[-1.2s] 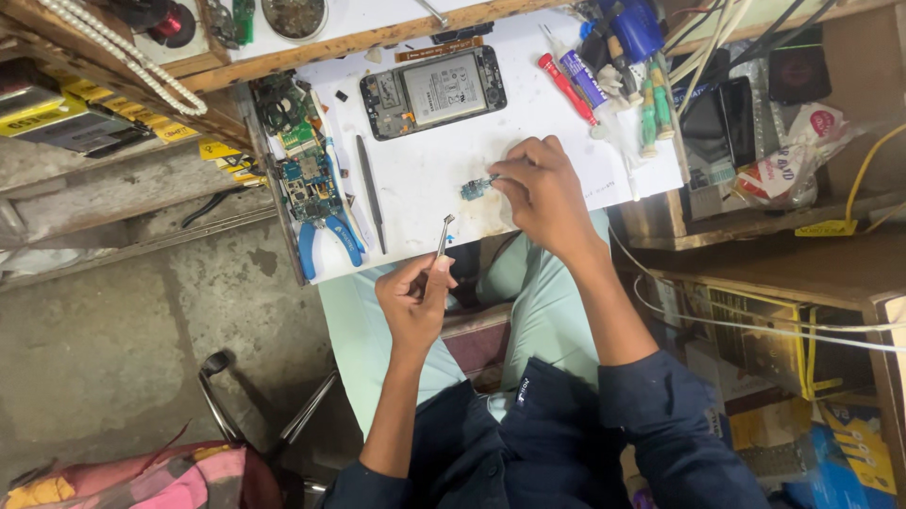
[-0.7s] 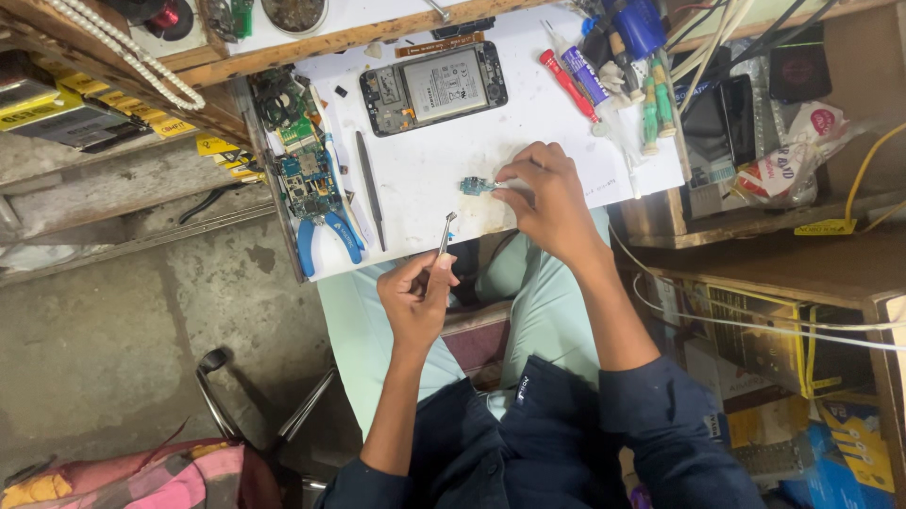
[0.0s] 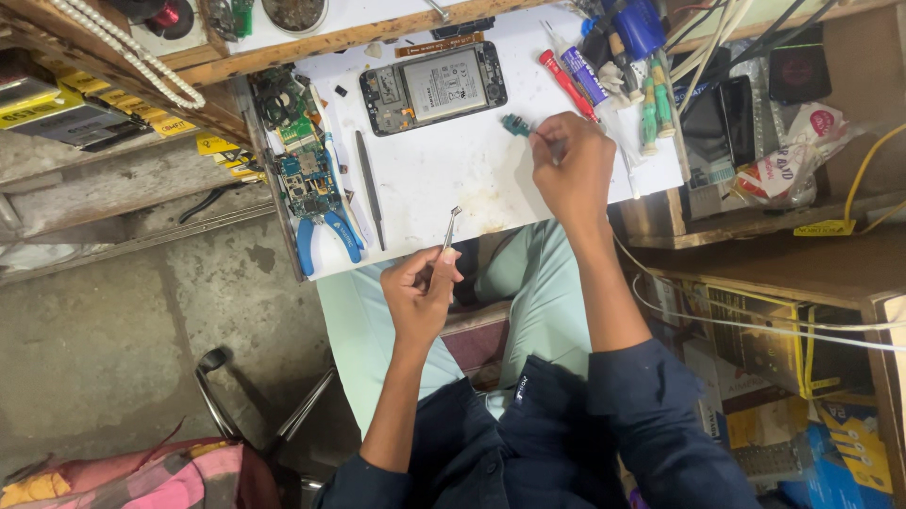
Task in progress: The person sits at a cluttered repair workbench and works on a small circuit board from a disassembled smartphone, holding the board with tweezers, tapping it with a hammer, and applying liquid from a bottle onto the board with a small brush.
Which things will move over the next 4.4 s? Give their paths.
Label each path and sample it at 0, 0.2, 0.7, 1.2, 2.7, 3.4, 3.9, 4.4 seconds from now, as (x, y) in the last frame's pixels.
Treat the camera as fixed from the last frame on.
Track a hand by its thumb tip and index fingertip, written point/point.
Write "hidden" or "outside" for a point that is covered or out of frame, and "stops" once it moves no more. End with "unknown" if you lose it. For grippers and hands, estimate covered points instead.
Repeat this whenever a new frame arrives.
metal tweezers: (449, 238) (454, 230) (473, 215) (473, 210) (479, 212) (472, 215) stops
left hand: (451, 253)/(457, 254) (456, 243)/(462, 247) (480, 220)/(483, 233) (476, 216)/(482, 232) (487, 223)/(484, 231) (478, 222)/(480, 234) stops
right hand: (535, 139)/(541, 134) (537, 136)/(544, 134) (544, 137)/(550, 135) (547, 133)/(553, 130) (548, 138)/(553, 136) (548, 140)/(552, 139) (551, 143)/(554, 142) (567, 138)/(569, 139)

